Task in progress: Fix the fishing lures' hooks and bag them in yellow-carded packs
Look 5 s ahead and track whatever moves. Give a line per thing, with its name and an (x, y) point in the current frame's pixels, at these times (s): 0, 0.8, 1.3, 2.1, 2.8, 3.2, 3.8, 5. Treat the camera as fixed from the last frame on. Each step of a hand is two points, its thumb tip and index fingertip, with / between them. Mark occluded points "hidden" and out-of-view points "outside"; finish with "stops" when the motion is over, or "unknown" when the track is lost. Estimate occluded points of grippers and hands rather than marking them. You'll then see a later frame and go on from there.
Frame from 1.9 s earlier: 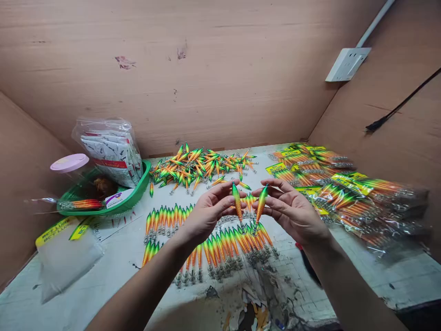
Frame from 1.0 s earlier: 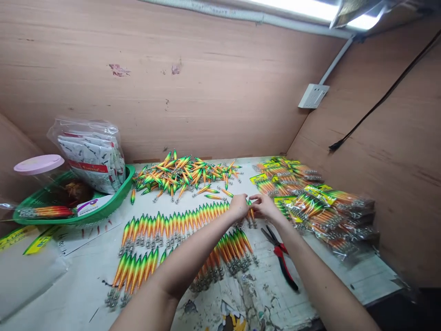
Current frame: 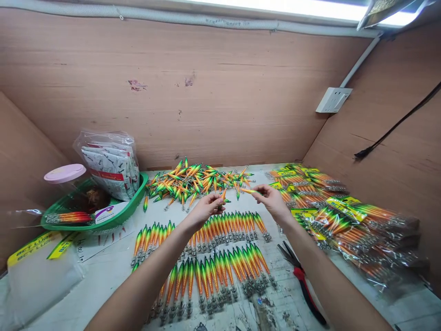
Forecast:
green and orange lure: (224, 195) (246, 230) (274, 265) (273, 263) stops
green and orange lure: (249, 191) (285, 231) (282, 265) (281, 263) stops
green and orange lure: hidden hidden hidden (214, 186) (215, 198) (229, 209) (158, 231) hidden
green and orange lure: hidden hidden hidden (222, 199) (238, 192) (241, 208) (267, 221) (269, 225)
left hand: (223, 199)/(224, 203) (250, 224)/(246, 217) (270, 247)/(270, 240) (221, 194)/(219, 191) (219, 200)/(219, 198) (233, 212)/(232, 208) (163, 229)/(162, 222) unknown
right hand: (250, 190)/(249, 190) (284, 220)/(275, 203) (270, 240)/(270, 239) (218, 199)/(219, 194) (238, 187)/(235, 180) (241, 203)/(234, 193) (256, 208)/(257, 206) (292, 258)/(291, 264)

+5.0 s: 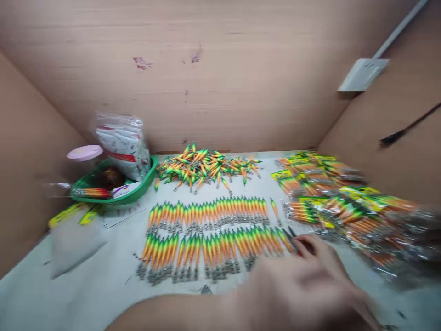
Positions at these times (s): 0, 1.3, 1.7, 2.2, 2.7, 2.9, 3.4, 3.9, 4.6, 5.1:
red-handled pliers: (300, 246) (300, 246) (300, 246) (300, 246) (300, 246) (300, 246) (305, 256) (311, 247) (306, 249) (306, 249)
clear bag with yellow header: hidden (67, 238) (45, 259) (94, 321) outside (157, 329) (170, 264) (184, 254) (180, 250) (184, 251)
green and orange lure: (285, 240) (285, 240) (285, 240) (285, 240) (285, 240) (285, 240) (285, 240) (285, 240) (279, 244) (240, 289)
right hand: (294, 239)/(293, 245) (320, 288)/(324, 292) (319, 282)/(320, 289) (320, 290)/(321, 295) outside/(273, 318) outside (304, 279)/(310, 277) (299, 268)/(295, 265) (282, 248)/(286, 256) (250, 289)/(253, 300)

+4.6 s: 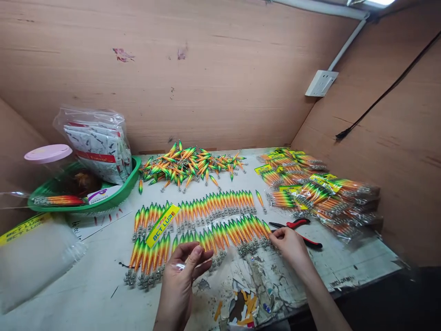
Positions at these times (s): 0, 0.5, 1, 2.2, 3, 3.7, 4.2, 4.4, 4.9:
clear bag with yellow header: (177, 246) (182, 245) (184, 252) (191, 247) (191, 247) (189, 245) (187, 246) (189, 248) (188, 253)
green and orange lure: (267, 230) (239, 270) (206, 253) (200, 248) (198, 244) (192, 252) (192, 244) (187, 247) (181, 256)
left hand: (202, 247)/(197, 247) (201, 241)/(195, 246) (206, 243)/(201, 240) (194, 243)/(210, 234) (199, 245)/(208, 231) (186, 242)/(194, 228) (194, 243)/(198, 229) (197, 245)/(203, 230) (188, 243)/(197, 230)
right hand: (270, 233)/(274, 240) (249, 268)/(252, 277) (217, 265)/(213, 255) (228, 265)/(220, 271) (225, 256)/(225, 251) (219, 257)/(214, 250) (222, 251)/(213, 244) (217, 252)/(208, 244) (265, 249)/(262, 244)

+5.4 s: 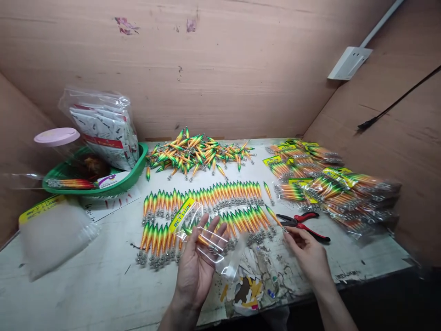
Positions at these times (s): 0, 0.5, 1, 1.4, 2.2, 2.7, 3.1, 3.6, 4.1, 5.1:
clear bag with yellow header: (203, 237) (212, 239) (208, 244) (207, 242) (210, 242) (207, 241) (211, 246) (207, 246) (204, 243) (207, 245)
green and orange lure: (274, 217) (221, 244) (206, 240) (208, 240) (210, 244) (207, 244) (210, 246) (205, 246) (202, 244) (205, 250)
green and orange lure: (198, 237) (208, 242) (201, 244) (202, 245) (205, 247) (203, 247) (206, 250) (201, 250) (199, 249) (203, 256)
green and orange lure: hidden (262, 218) (262, 218) (265, 218) (215, 236) (213, 237) (214, 240) (209, 239) (206, 239) (209, 242)
green and orange lure: hidden hidden hidden hidden (258, 220) (258, 220) (258, 220) (260, 220) (248, 257) (213, 235)
left hand: (197, 228)/(202, 216) (206, 231)/(213, 218) (203, 233)/(207, 220) (203, 230)/(206, 219) (209, 233)/(213, 220) (203, 233)/(208, 219) (205, 234)/(210, 223) (203, 233)/(206, 222) (203, 231)/(206, 220) (213, 237)/(215, 226)
right hand: (286, 233)/(283, 231) (251, 259)/(240, 249) (276, 237)/(273, 232) (272, 228)/(273, 230) (241, 254)/(234, 246) (240, 253)/(238, 249) (259, 249)/(253, 236) (269, 233)/(269, 232) (276, 282)/(269, 270) (239, 255)/(230, 249)

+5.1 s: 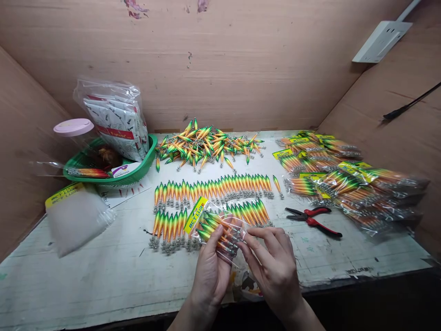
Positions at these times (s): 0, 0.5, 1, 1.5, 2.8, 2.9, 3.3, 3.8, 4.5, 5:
clear bag with yellow header: (217, 234) (214, 234) (216, 235) (214, 232) (222, 234) (223, 233) (185, 195) (178, 191) stops
clear bag with yellow header: hidden hidden hidden hidden hidden hidden hidden (77, 214) (150, 198) (200, 217)
green and orange lure: (264, 211) (264, 211) (266, 210) (287, 220) (229, 226) (229, 225) hidden hidden hidden hidden
left hand: (223, 226)/(225, 216) (213, 222)/(214, 212) (215, 223)/(215, 214) (213, 220)/(213, 212) (223, 225)/(228, 218) (223, 226)/(228, 219) (176, 189)/(183, 188) (62, 214)/(53, 217) (171, 222)/(159, 220) (219, 227)/(209, 223)
right hand: (250, 244)/(242, 237) (272, 226)/(272, 225) (272, 216)/(276, 220) (306, 246)/(309, 239) (258, 242)/(255, 243) (257, 241)/(254, 241) (198, 194)/(196, 200) (191, 202)/(192, 196) (216, 271)/(214, 239) (271, 219)/(269, 215)

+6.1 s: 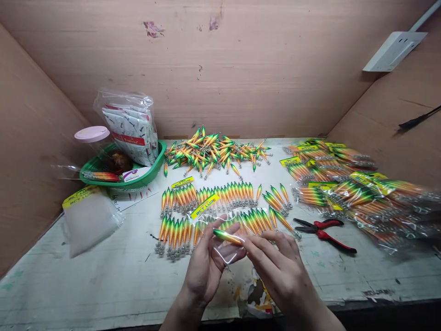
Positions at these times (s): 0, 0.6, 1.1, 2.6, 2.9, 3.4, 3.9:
clear bag with yellow header: (218, 230) (217, 232) (216, 232) (217, 241) (216, 238) (214, 239) (220, 245)
green and orange lure: (229, 238) (221, 230) (229, 242) (216, 242) (211, 233) (209, 237) (221, 246)
green and orange lure: (283, 221) (283, 221) (283, 221) (283, 221) (283, 221) (296, 230) (247, 249)
left hand: (216, 224)/(224, 218) (226, 230)/(225, 218) (222, 230)/(226, 223) (222, 230)/(231, 224) (212, 227)/(225, 221) (211, 228)/(217, 218) (221, 232)/(230, 221)
right hand: (254, 255)/(240, 238) (247, 247)/(240, 235) (242, 255)/(237, 253) (269, 262)/(262, 253) (299, 232)/(300, 233) (308, 246)/(308, 246) (271, 269)/(265, 261)

